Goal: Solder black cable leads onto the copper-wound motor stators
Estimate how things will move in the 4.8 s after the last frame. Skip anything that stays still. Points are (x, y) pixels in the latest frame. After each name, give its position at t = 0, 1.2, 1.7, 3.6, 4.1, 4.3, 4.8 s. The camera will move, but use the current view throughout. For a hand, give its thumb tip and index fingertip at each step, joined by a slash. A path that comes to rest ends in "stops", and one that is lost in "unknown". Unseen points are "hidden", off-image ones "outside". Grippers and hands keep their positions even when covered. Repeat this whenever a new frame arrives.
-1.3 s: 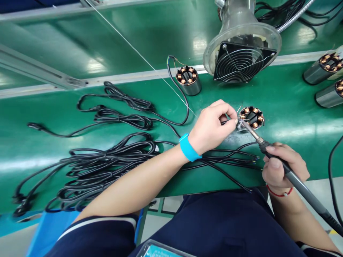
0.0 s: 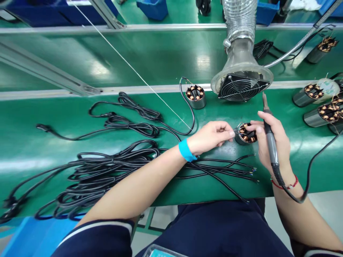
soldering iron: (271, 139) (259, 136) (260, 130) hidden hidden hidden (259, 138)
copper-wound motor stator: (246, 133) (248, 134) (248, 132) (196, 24) stops
coiled black power cable: (131, 126) (135, 124) (121, 124) (137, 101) outside outside (18, 6)
coiled black power cable: (138, 109) (138, 109) (138, 109) (139, 98) outside hidden hidden
left hand: (235, 134)/(231, 137) (243, 129)/(235, 136) (241, 132)/(236, 140) (140, 110)/(135, 96) (68, 24)/(79, 29) unknown
right hand: (256, 130)/(255, 115) (242, 138)/(247, 121) (245, 133)/(250, 121) unknown

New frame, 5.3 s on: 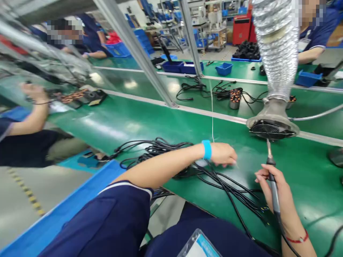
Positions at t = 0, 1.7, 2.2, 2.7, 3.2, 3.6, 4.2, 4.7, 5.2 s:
soldering iron: (273, 184) hidden outside (306, 180) (276, 174) (274, 178) (274, 178) (277, 177) (299, 191)
copper-wound motor stator: outside outside outside (282, 174) (260, 171) (261, 172) (261, 172) (263, 170) (264, 167)
left hand: (232, 163)/(227, 167) (214, 169)/(216, 175) (236, 181)/(234, 182) (237, 185)/(237, 183) (247, 154)/(246, 158) (261, 159)/(257, 164) (260, 164)/(251, 168) (255, 183)/(251, 184) (251, 172)/(252, 175)

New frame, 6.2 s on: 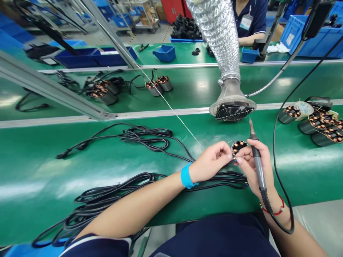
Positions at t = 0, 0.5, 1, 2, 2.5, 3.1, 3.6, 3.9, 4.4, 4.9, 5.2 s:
soldering iron: (258, 158) (253, 154) (266, 169) (265, 169) (261, 169) (257, 158) (248, 153) (245, 152) (248, 153) (266, 186) (263, 189)
left hand: (239, 156)/(229, 158) (230, 153)/(225, 155) (224, 146)/(222, 149) (223, 144)/(223, 148) (222, 144)/(223, 147) (222, 143)/(223, 147) (223, 143)/(224, 148) (223, 143)/(223, 146) (224, 148)/(226, 152) (224, 151)/(226, 156) (224, 150)/(227, 155)
right hand: (237, 159)/(247, 143) (239, 153)/(243, 138) (255, 164)/(253, 158) (252, 165)/(251, 160) (252, 166)/(249, 160) (246, 159)/(253, 143) (234, 150)/(236, 134) (233, 150)/(237, 135) (234, 150)/(240, 135) (253, 181)/(254, 173) (249, 182)/(249, 176)

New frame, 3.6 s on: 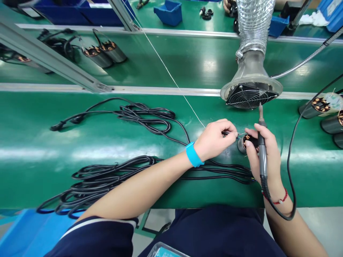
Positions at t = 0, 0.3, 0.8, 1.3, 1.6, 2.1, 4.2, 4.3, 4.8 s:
soldering iron: (263, 148) (261, 148) (265, 150) (282, 190) (278, 193) (277, 190) (272, 195) (262, 185) (246, 172)
coiled black power cable: (145, 118) (144, 118) (144, 117) (152, 120) (154, 120) (155, 121) (154, 121) (153, 121) (148, 121)
left hand: (233, 134)/(234, 140) (234, 134)/(234, 137) (235, 140)/(237, 145) (233, 143)/(236, 149) (234, 142)/(237, 148) (234, 142)/(236, 148) (237, 140)/(238, 145) (238, 141)/(238, 145) (236, 138)/(237, 142)
right hand: (245, 144)/(252, 126) (244, 144)/(254, 126) (247, 144)/(258, 127) (264, 181)/(268, 173) (260, 181)/(263, 176) (260, 181)/(263, 176) (249, 179)/(248, 175) (242, 172)/(242, 167) (230, 162)/(228, 153)

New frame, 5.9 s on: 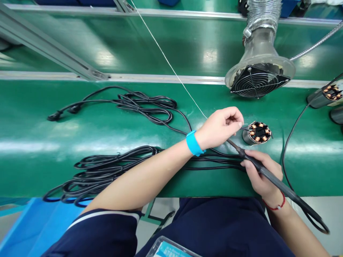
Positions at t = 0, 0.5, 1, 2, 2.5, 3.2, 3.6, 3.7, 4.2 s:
soldering iron: (260, 168) (274, 151) (274, 152) (274, 145) (282, 156) (287, 181) (289, 177) (286, 169) (278, 153)
coiled black power cable: (146, 106) (148, 106) (148, 106) (149, 107) (153, 107) stops
left hand: (239, 126)/(240, 127) (249, 132)/(243, 133) (247, 138)/(252, 141) (238, 131)/(242, 136) stops
right hand: (246, 163)/(245, 155) (257, 139)/(261, 126) (256, 142)/(265, 126) (257, 136)/(262, 122) (263, 145)/(272, 128) (268, 171)/(272, 163) (269, 167)/(276, 158) (267, 162)/(278, 149) (261, 146)/(265, 127)

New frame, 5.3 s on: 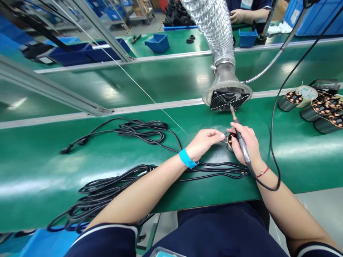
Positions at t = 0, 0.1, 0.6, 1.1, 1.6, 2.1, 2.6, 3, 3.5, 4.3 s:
soldering iron: (241, 141) (241, 138) (241, 142) (247, 140) outside (287, 104) (272, 122) (247, 139) (239, 141) (247, 139)
copper-wound motor stator: (232, 141) (231, 141) (232, 143) (186, 108) stops
copper-wound motor stator: (290, 101) (290, 101) (290, 101) (290, 101) (290, 101) (286, 99) (256, 121) (233, 138) (227, 144) (236, 138)
coiled black power cable: (142, 131) (141, 129) (140, 126) (136, 128) stops
left hand: (228, 137)/(223, 139) (226, 139)/(220, 142) (222, 138)/(224, 146) (208, 117)/(208, 125) (185, 107)/(190, 111) (207, 127)/(211, 127) (212, 132)/(213, 140) (222, 141)/(219, 143) (216, 135)/(215, 140) (224, 147)/(225, 152)
right hand: (232, 137)/(228, 124) (233, 139)/(229, 124) (230, 144)/(227, 129) (238, 137)/(238, 125) (322, 141)/(322, 135) (284, 108)/(283, 103) (260, 126)/(260, 122) (231, 150)/(236, 136) (227, 154)/(229, 137) (231, 148)/(238, 130)

